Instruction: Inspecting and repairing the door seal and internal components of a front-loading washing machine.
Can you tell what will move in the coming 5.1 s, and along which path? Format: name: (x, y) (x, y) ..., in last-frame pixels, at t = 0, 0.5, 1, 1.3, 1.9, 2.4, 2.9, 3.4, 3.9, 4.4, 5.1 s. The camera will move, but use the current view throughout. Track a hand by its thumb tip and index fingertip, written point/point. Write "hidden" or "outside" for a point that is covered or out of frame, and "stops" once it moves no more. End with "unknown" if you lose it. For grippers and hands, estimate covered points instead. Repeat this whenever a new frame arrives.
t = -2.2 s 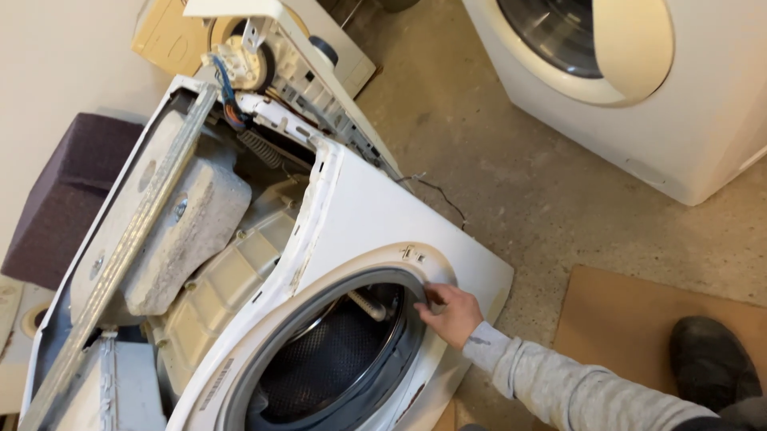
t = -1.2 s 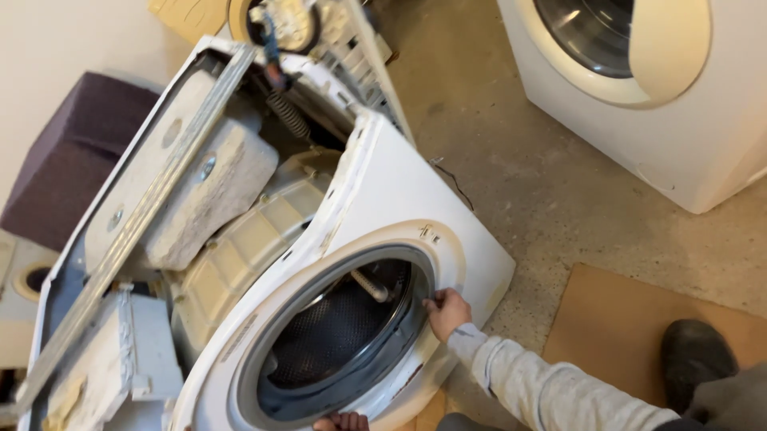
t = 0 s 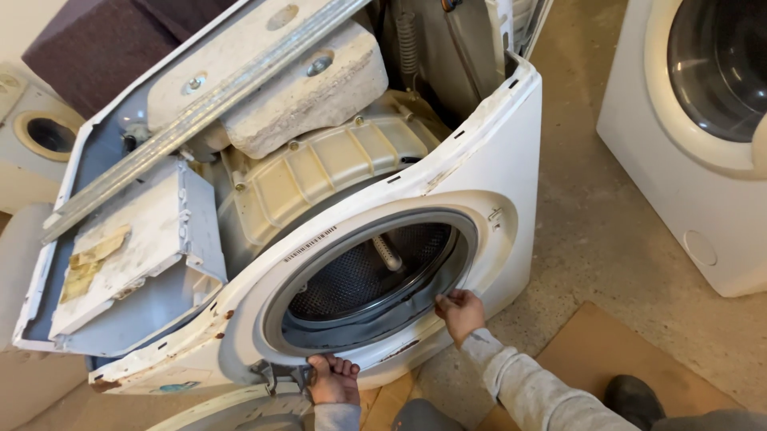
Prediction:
thin wire retaining ring for the door seal: (413, 327) (416, 321) (416, 316) (416, 312) (406, 317) (398, 318) (393, 322) (392, 317) (392, 310) (395, 310) (401, 313)
left hand: (309, 356)/(331, 364) (306, 352)/(331, 358) (307, 349)/(331, 354) (307, 350)/(332, 355) (302, 347)/(326, 353) (301, 349)/(325, 352) (297, 346)/(322, 348) (328, 347)/(346, 333) (369, 317)/(367, 320) (373, 319)/(375, 320) (378, 309)/(374, 318)
right hand: (439, 295)/(447, 294) (437, 288)/(447, 295) (438, 285)/(451, 293) (433, 282)/(447, 290) (419, 293)/(419, 299) (417, 290)/(421, 299) (409, 297)/(410, 302) (403, 294)/(404, 301) (405, 292)/(407, 296) (406, 290)/(408, 299) (413, 301)/(412, 302)

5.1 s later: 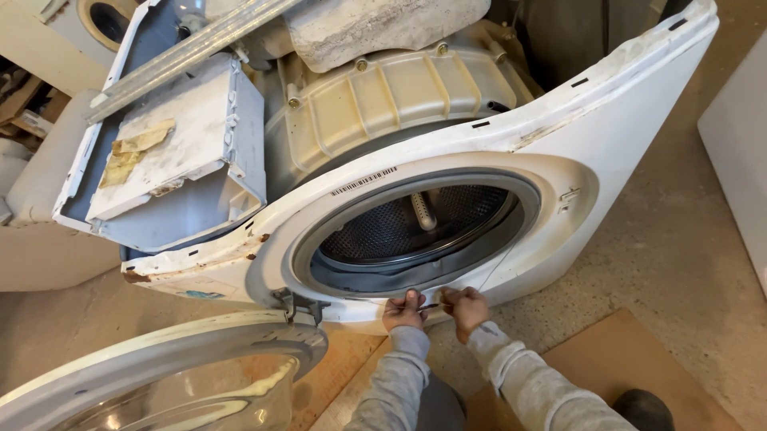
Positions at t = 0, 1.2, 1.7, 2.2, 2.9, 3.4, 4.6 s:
thin wire retaining ring for the door seal: (434, 299) (435, 289) (441, 285) (442, 286) (437, 291) (427, 289) (443, 294)
left hand: (411, 290)/(405, 297) (420, 285)/(422, 288) (410, 283)/(413, 287) (407, 285)/(406, 290) (404, 290)/(403, 288) (404, 291)/(406, 290) (376, 299)/(359, 290)
right hand: (449, 290)/(448, 290) (442, 276)/(448, 281) (459, 269)/(461, 275) (471, 273)/(474, 272) (463, 274)/(470, 274) (460, 266)/(456, 277) (496, 267)/(502, 274)

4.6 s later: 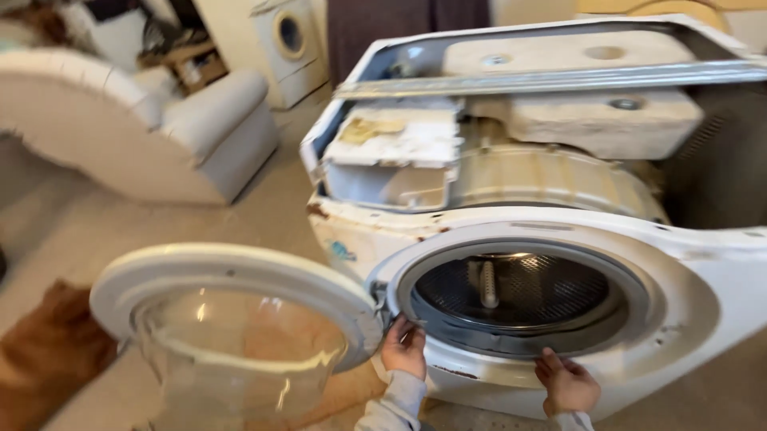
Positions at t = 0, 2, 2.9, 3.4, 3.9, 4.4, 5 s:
thin wire retaining ring for the door seal: (485, 353) (545, 371) (526, 411) (530, 419) (526, 415) (507, 419) (476, 414)
right hand: (548, 350)/(551, 360) (557, 373)/(572, 349) (527, 411)/(523, 406) (530, 412)/(514, 423) (520, 411)/(511, 423) (509, 417)/(500, 423) (505, 405)/(496, 416)

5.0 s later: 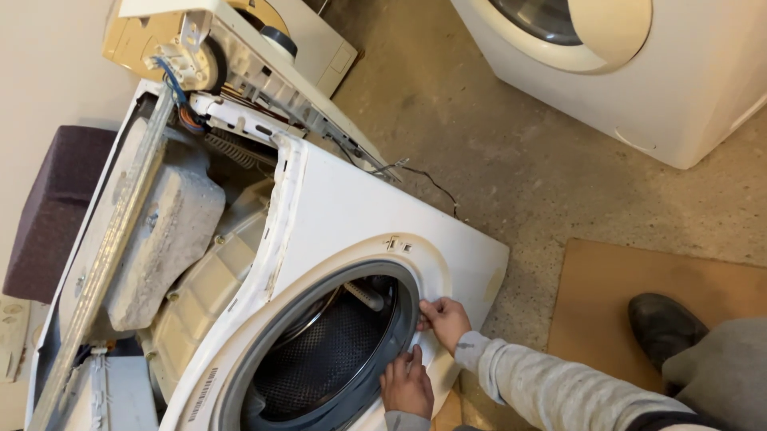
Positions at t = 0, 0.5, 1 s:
thin wire retaining ring for the door seal: (410, 333) (391, 325) (373, 299)
left hand: (423, 370)/(417, 346) (412, 367)/(410, 337) (373, 342)/(375, 321)
right hand: (422, 301)/(426, 313) (420, 290)/(425, 305) (400, 257)/(400, 265)

